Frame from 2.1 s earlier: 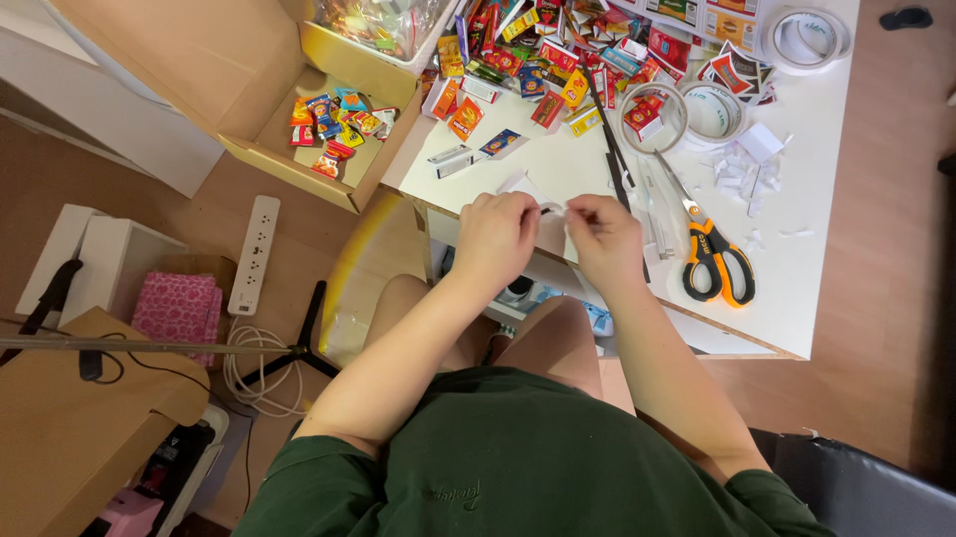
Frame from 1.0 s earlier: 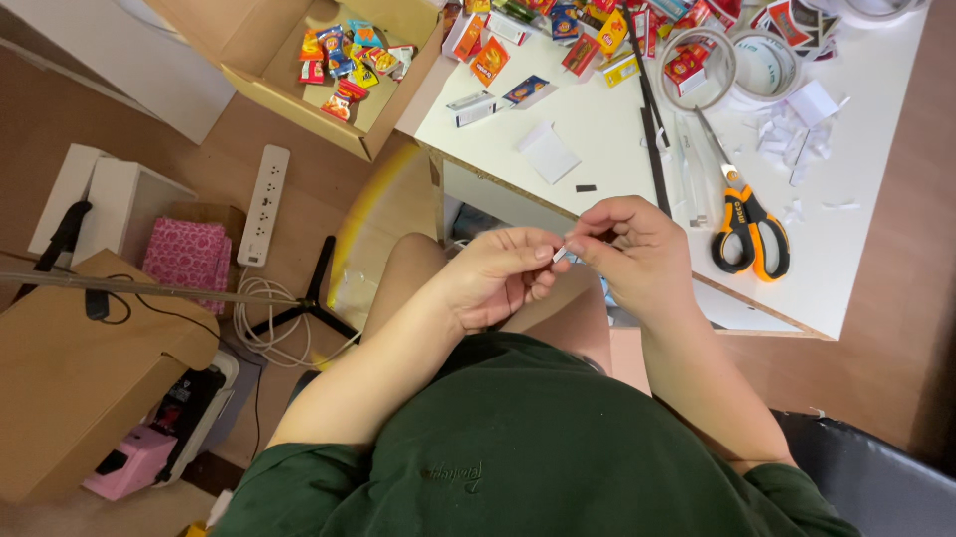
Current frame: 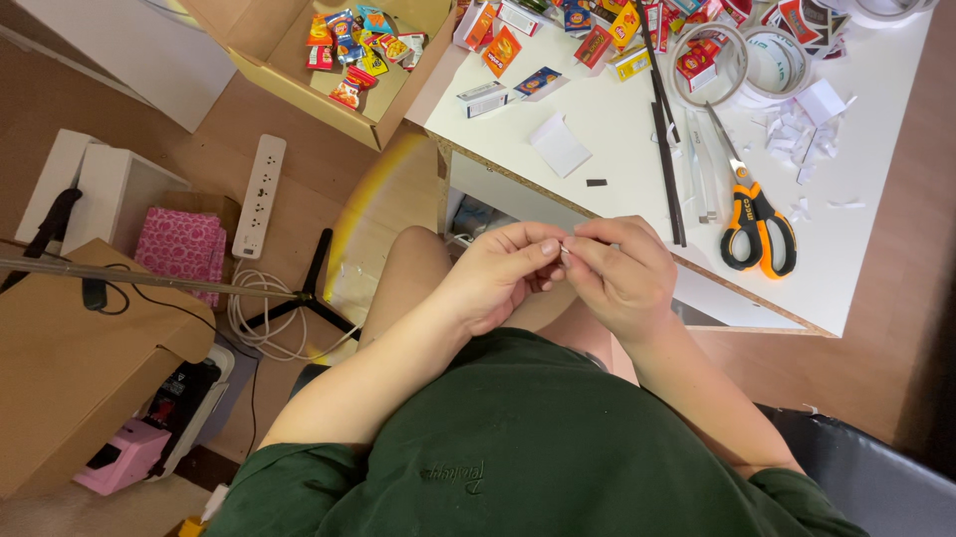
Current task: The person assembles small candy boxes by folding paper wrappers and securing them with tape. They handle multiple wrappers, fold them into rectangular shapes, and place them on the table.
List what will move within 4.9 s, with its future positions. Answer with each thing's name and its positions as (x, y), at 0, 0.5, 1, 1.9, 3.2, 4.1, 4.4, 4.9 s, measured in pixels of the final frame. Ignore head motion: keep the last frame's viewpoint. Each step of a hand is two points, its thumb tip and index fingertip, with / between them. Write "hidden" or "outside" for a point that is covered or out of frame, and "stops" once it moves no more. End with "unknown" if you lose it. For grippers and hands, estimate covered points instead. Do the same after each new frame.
left hand: (561, 244)/(568, 237) (552, 240)/(550, 227) (553, 249)/(549, 236) (554, 244)/(552, 229) (560, 258)/(563, 225) (561, 252)/(555, 227) (564, 252)/(558, 228) (568, 258)/(558, 234)
right hand: (569, 246)/(565, 240) (565, 258)/(561, 250) (568, 267)/(569, 258) (572, 262)/(573, 261) (581, 254)/(581, 252) (576, 246)/(577, 250) (577, 243)/(579, 248) (579, 251)/(578, 259)

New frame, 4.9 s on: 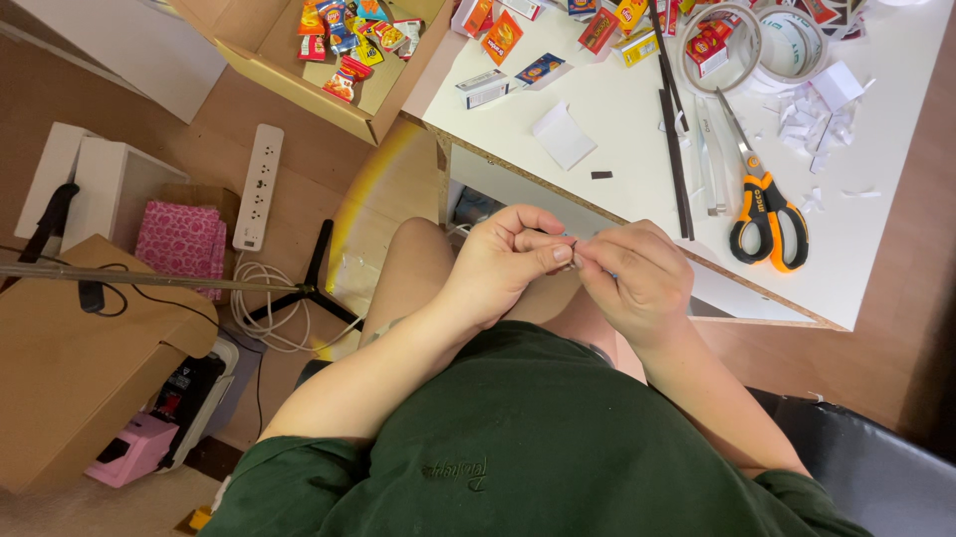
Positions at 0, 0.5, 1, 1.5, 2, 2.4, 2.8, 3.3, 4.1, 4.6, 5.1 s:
small black strip piece with white tape: (574, 249) (574, 249) (578, 251) (581, 254) (574, 246) (572, 246) (574, 247) (565, 240) (559, 263) (551, 246) (553, 248)
left hand: (571, 251)/(562, 227) (569, 246)/(559, 228) (573, 253)/(559, 233) (576, 257)/(558, 241) (568, 247)/(547, 237) (568, 249)/(557, 252) (557, 256)/(563, 263) (558, 247)/(543, 243) (553, 249)/(543, 225) (547, 231)/(524, 213) (551, 237)/(532, 217)
right hand: (583, 244)/(582, 253) (576, 248)/(581, 253) (593, 232)/(589, 245) (592, 246)/(591, 258) (585, 251)/(581, 248) (573, 246)/(579, 243) (574, 252)/(580, 247) (572, 244)/(572, 244) (568, 263)/(568, 255) (584, 262)/(580, 260) (559, 257)/(562, 254)

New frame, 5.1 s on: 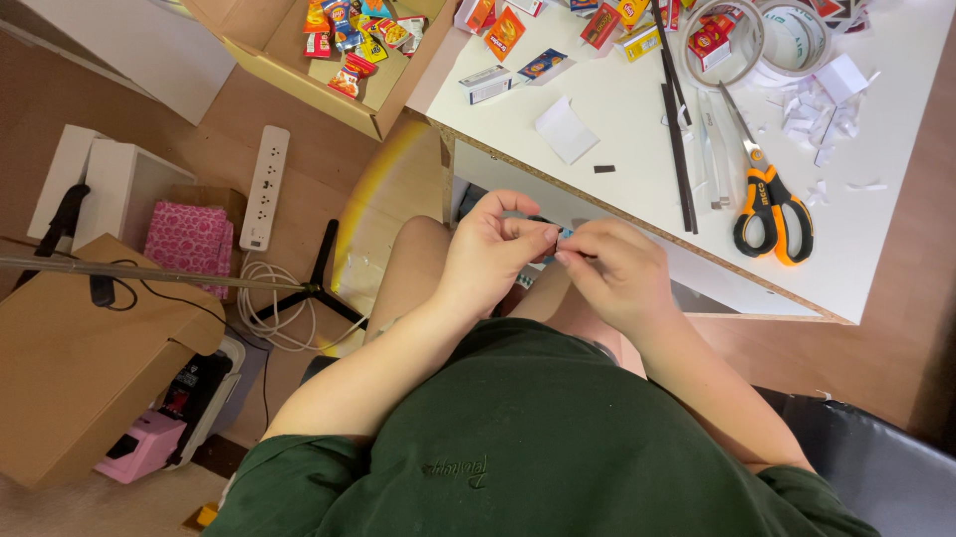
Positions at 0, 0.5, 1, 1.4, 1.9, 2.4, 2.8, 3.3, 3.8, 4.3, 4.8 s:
small black strip piece with white tape: (556, 243) (569, 241) (526, 184) (525, 134) stops
small black strip piece: (603, 169) (603, 169) (603, 169) (603, 169) (603, 169) (604, 175) (593, 172) (577, 166) (590, 190) (584, 202) (584, 210)
left hand: (553, 232)/(534, 213) (561, 246)/(555, 223) (520, 192)/(517, 177) (515, 143)/(512, 135) (564, 183)/(573, 172) (565, 210)/(594, 187) (562, 216)/(594, 195) (566, 179)/(560, 169) (577, 203)/(570, 191) (579, 211)/(577, 192) (577, 217)/(577, 205)
right hand: (561, 252)/(564, 249) (587, 230)/(589, 240) (647, 176)/(653, 162) (630, 166)/(631, 165) (738, 161)/(740, 170) (763, 165)/(753, 154) (757, 181)/(755, 157) (765, 168)/(775, 113) (596, 192)/(602, 180) (593, 199)/(595, 198) (591, 208)/(591, 214)

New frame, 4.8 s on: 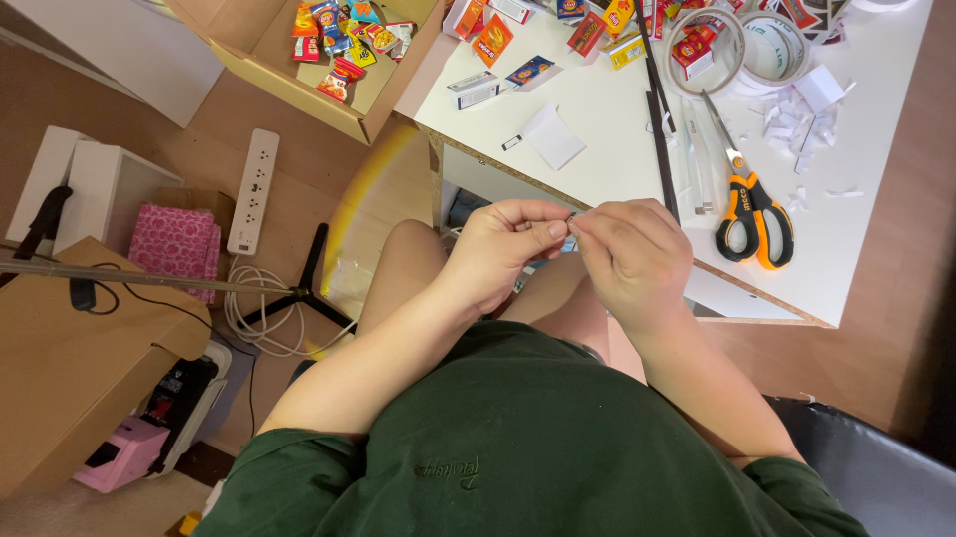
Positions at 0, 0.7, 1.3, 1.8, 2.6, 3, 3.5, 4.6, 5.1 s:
small black strip piece: (571, 218) (573, 249) (567, 251) (548, 229) (536, 221) (530, 213) (533, 215) (547, 220) (549, 222)
left hand: (565, 224)/(565, 212) (569, 244)/(573, 242) (563, 231)/(574, 231) (543, 219)/(554, 223) (533, 211)/(542, 210) (524, 208)/(531, 199) (532, 220)/(534, 200) (546, 227)/(539, 210) (545, 225)/(537, 211)
right hand: (578, 216)/(578, 222) (584, 239)/(582, 249) (582, 250)/(578, 259) (643, 224)/(646, 223) (700, 182)/(691, 185) (709, 169)/(692, 162) (714, 164)/(710, 154) (556, 224)/(561, 215) (563, 220)/(560, 211)

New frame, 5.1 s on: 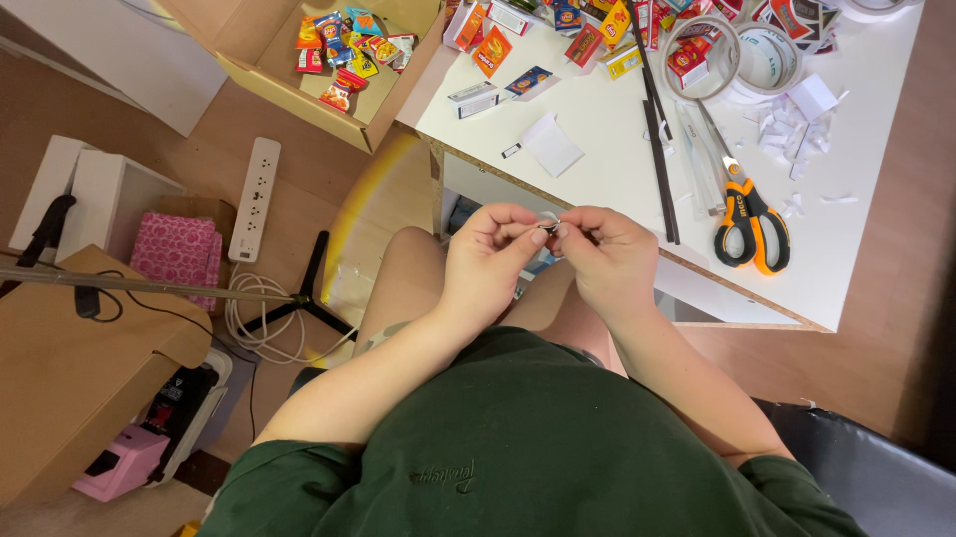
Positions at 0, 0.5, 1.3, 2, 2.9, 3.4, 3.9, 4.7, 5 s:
small black strip piece: (548, 228) (544, 229) (515, 191) (509, 155) stops
small white tape scrap: (548, 218) (540, 220) (578, 211) (585, 216) (569, 236) (566, 231) (550, 228) stops
left hand: (544, 231)/(536, 217) (540, 232)/(533, 223) (510, 195)/(508, 188) (577, 208)/(576, 214) (566, 226)/(564, 244) (561, 228)/(562, 252) (542, 215)/(549, 218) (554, 213)/(562, 226) (547, 215)/(552, 226)
right hand: (562, 226)/(558, 217) (554, 233)/(550, 224) (597, 215)/(592, 215) (588, 222)/(594, 214) (568, 234)/(570, 234) (571, 233)/(567, 235) (561, 243)/(551, 230) (568, 235)/(558, 231) (558, 242)/(554, 225)

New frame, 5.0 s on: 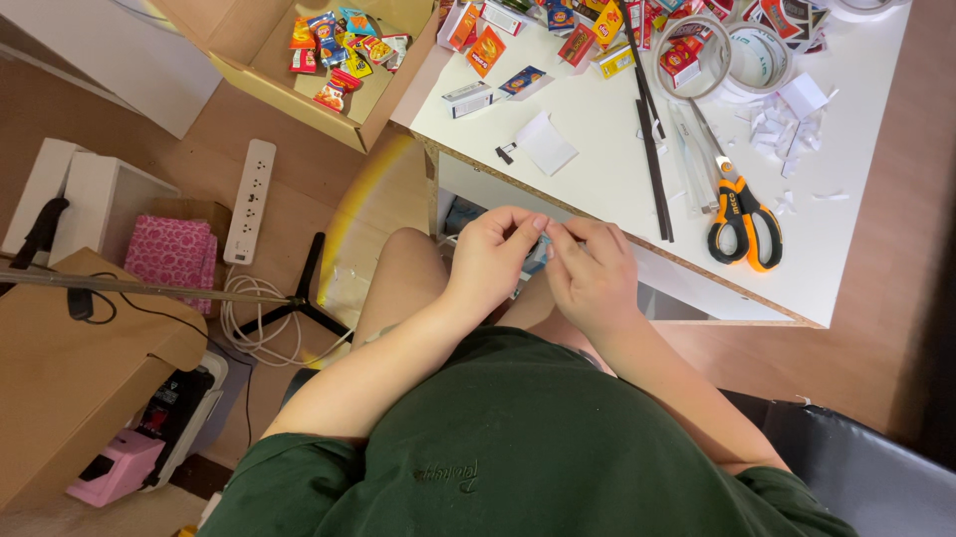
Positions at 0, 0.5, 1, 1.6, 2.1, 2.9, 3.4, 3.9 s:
small black strip piece with white tape: (509, 148) (509, 148) (509, 148) (509, 148) (509, 148) (500, 153) (495, 134) (488, 132)
small black strip piece: (503, 155) (503, 155) (503, 155) (503, 155) (503, 155) (497, 161) (490, 137) (483, 140)
thin white tape roll: (692, 58) (692, 58) (692, 58) (692, 58) (689, 52) (729, 52) (686, 133) (649, 149)
small white tape scrap: (548, 222) (544, 222) (560, 240) hidden hidden hidden hidden hidden
left hand: (542, 215)/(546, 226) (539, 223)/(546, 236) (558, 244)/(567, 247) (541, 226)/(524, 259) (508, 207)/(515, 197) (488, 161)/(485, 156) (481, 137)/(485, 134) (475, 131)/(476, 130)
right hand: (552, 242)/(548, 224) (539, 247)/(551, 218) (570, 231)/(566, 239) (720, 165)/(725, 171) (665, 86)/(674, 76) (742, 67)/(741, 68) (702, 129)/(698, 124) (655, 152)/(655, 146)

